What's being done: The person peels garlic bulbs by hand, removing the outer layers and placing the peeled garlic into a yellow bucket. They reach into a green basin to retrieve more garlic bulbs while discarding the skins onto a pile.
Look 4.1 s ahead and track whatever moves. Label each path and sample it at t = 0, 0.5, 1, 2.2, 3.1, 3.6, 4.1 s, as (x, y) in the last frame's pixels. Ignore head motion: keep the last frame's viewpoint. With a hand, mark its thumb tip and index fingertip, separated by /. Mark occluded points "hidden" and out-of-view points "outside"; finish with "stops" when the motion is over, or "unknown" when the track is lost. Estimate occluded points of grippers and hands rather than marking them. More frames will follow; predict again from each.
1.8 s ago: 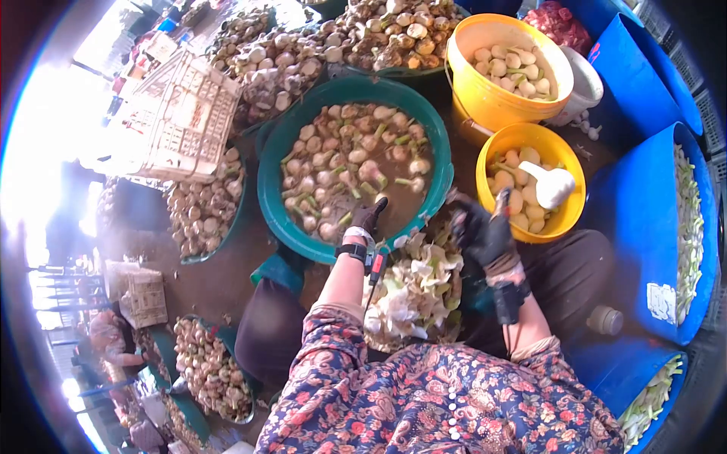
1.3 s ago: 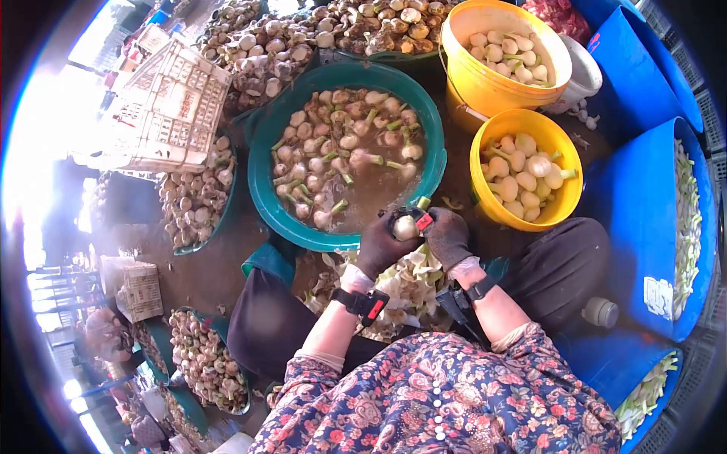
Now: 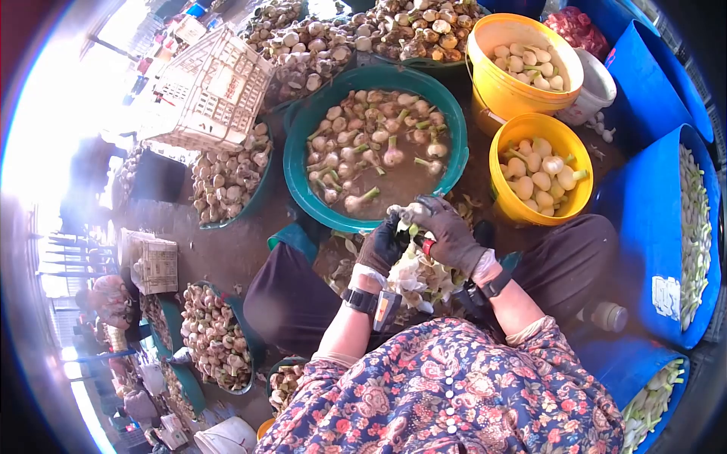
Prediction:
garlic bulb with green stem: (413, 215) (432, 211) (419, 226) (439, 232) (434, 234) (452, 206) (563, 198)
garlic bulb with long stem: (354, 203) (354, 203) (354, 203) (354, 203) (354, 203) (354, 203) (395, 201)
left hand: (400, 218)/(407, 216) (416, 295)/(413, 280) (429, 237)/(410, 207) (428, 260)/(425, 256) (426, 239)/(423, 232) (397, 274)/(393, 258) (402, 209)/(394, 197)
right hand: (424, 230)/(412, 211) (446, 196)/(443, 195) (429, 212)/(432, 226) (445, 203)/(438, 203) (434, 212)/(429, 211) (484, 180)/(472, 178) (444, 195)/(439, 201)

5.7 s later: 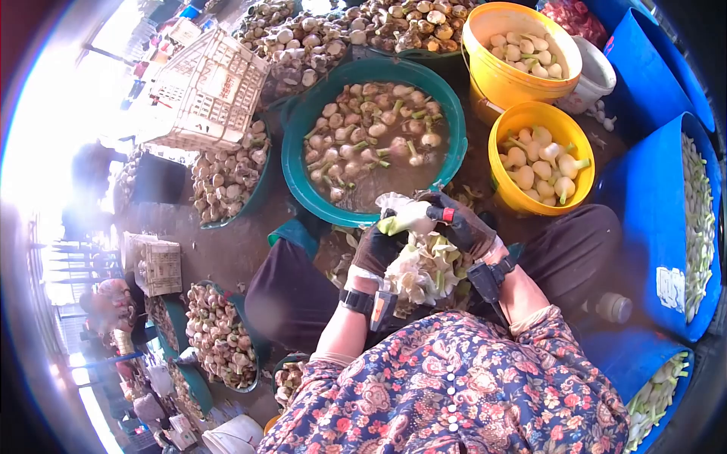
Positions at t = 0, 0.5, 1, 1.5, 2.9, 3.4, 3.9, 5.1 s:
garlic bulb with long stem: (413, 217) (434, 201) (426, 214) (426, 211) (430, 220) (419, 222) (415, 228) (567, 146)
left hand: (406, 223)/(406, 215) (391, 237)/(396, 236) (405, 218)/(407, 216) (425, 233)/(412, 205) (408, 224)/(410, 225) (435, 232)/(409, 195) (417, 224)/(404, 204) (446, 196)/(440, 179)
right hand: (429, 214)/(419, 202) (446, 194)/(439, 191) (440, 196)/(432, 201) (440, 185)/(435, 199) (431, 222)/(427, 208) (430, 214)/(424, 208) (452, 185)/(435, 186) (445, 179)/(450, 192)

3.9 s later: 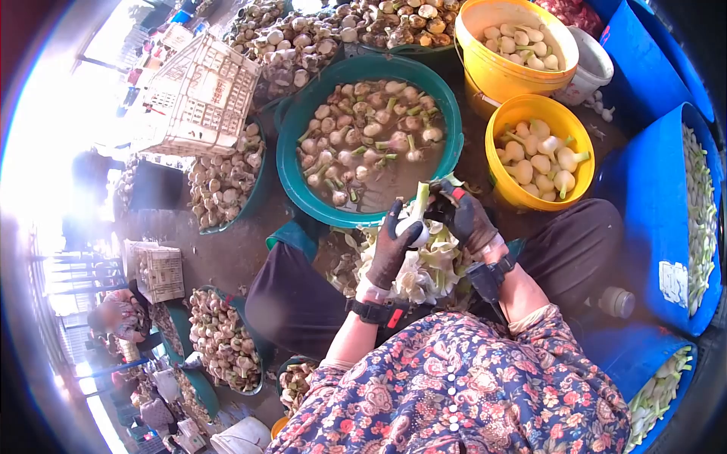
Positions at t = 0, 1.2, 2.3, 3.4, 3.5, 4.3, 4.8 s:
garlic bulb with long stem: (412, 228) (566, 140) stops
garlic bulb with green stem: hidden (431, 188) (427, 226) (404, 222) (412, 214) (427, 201) (437, 181)
left hand: (414, 224)/(400, 204) (443, 194)/(437, 177) (426, 239)/(419, 218) (389, 226)/(394, 219) (388, 232)/(394, 227) (401, 226)/(393, 242) (416, 200)/(416, 195)
right hand: (449, 183)/(431, 185) (442, 177)/(447, 189) (428, 208)/(430, 228) (419, 217)/(418, 217) (432, 201)/(426, 206) (445, 191)/(436, 197) (449, 172)/(438, 176)

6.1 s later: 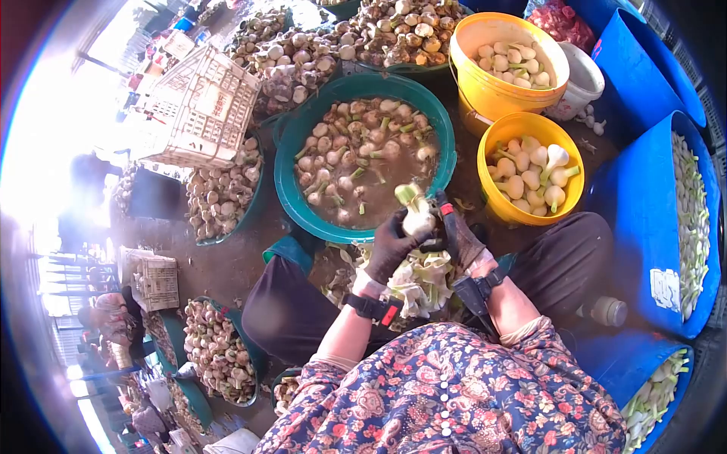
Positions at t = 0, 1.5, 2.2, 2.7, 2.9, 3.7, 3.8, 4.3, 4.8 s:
garlic bulb with thick stem: (418, 219) (431, 214) (546, 138) hidden hidden hidden hidden hidden hidden
garlic bulb with green stem: hidden hidden hidden (402, 219) (411, 227) (406, 235) (411, 236) (410, 238) (403, 241)
left hand: (426, 233)/(412, 209) (386, 265)/(383, 259) (358, 206)/(339, 210) (415, 229)/(402, 207) (422, 239)/(412, 212) (403, 245)/(403, 239) (399, 242)/(400, 238) stops
right hand: (438, 199)/(424, 211) (437, 213)/(427, 207) (503, 156)/(462, 155) (412, 210)/(419, 215) (417, 218)/(423, 225) (413, 237)/(410, 238) (415, 242)/(407, 229) (420, 225)/(407, 228) (411, 246)/(405, 238)

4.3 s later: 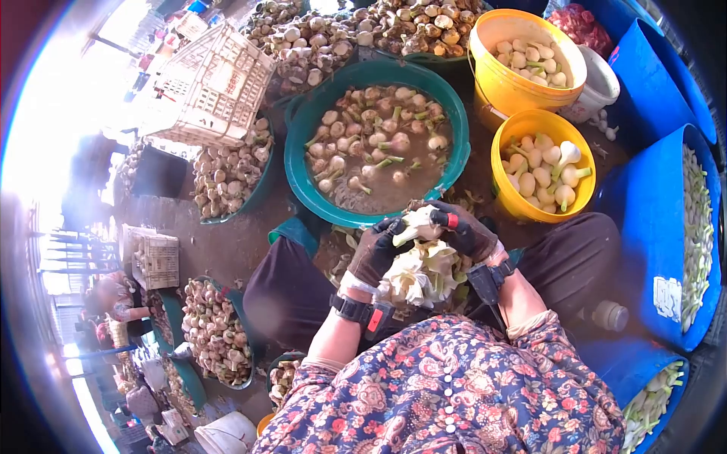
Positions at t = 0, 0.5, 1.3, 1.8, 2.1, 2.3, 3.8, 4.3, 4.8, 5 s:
garlic bulb with green stem: (421, 224) (414, 227) (440, 208) (434, 208) (443, 210) (440, 212) hidden hidden hidden hidden
left hand: (406, 229)/(409, 220) (404, 229)/(407, 222) (370, 256)/(383, 252) (424, 204)/(426, 226) (418, 222)/(415, 234) (437, 218)/(437, 239) (438, 226)/(427, 206) (438, 234)/(427, 214) (438, 225)/(424, 202) (429, 231)/(418, 204)
right hand: (434, 211)/(419, 214) (423, 232)/(416, 224) (453, 196)/(440, 195) (445, 194)/(434, 203) (434, 215)/(429, 211) (429, 218)/(425, 213) (431, 202)/(440, 215) (429, 212)/(435, 216) (441, 206)/(423, 221) (436, 204)/(432, 229)

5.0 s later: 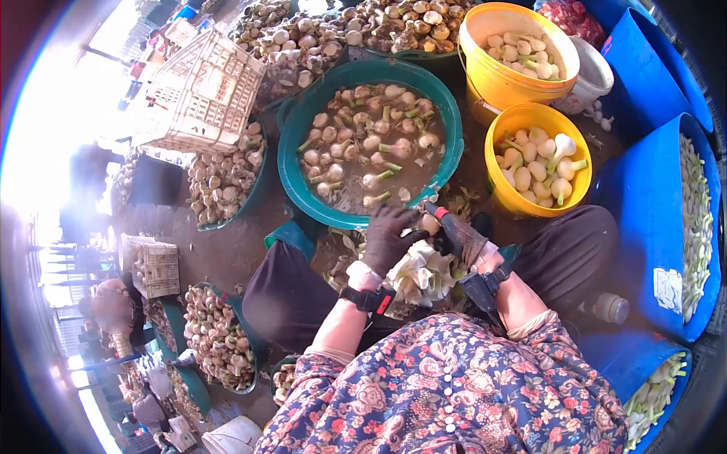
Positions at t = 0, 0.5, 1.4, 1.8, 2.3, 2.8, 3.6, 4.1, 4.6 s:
garlic bulb with green stem: (428, 224) (413, 223) (428, 214) (480, 99) hidden hidden hidden hidden hidden
garlic bulb with green stem: (370, 202) (370, 202) (370, 202) (388, 183) (414, 209) (429, 213) (418, 225) (420, 229) (428, 208)
left hand: (424, 231)/(412, 204) (409, 230)/(408, 219) (383, 225)/(368, 216) (399, 193)/(399, 193) (428, 223)/(418, 198) (426, 223)/(398, 193) (429, 242)/(415, 211) (408, 230)/(409, 228) (423, 262)/(425, 252)
right hand: (430, 203)/(427, 228) (426, 234)/(411, 212) (438, 195)/(433, 216) (512, 126)/(470, 125) (422, 197)/(429, 201) (438, 197)/(422, 207) (431, 202)/(422, 224) (415, 236)/(413, 226) (436, 205)/(426, 198)

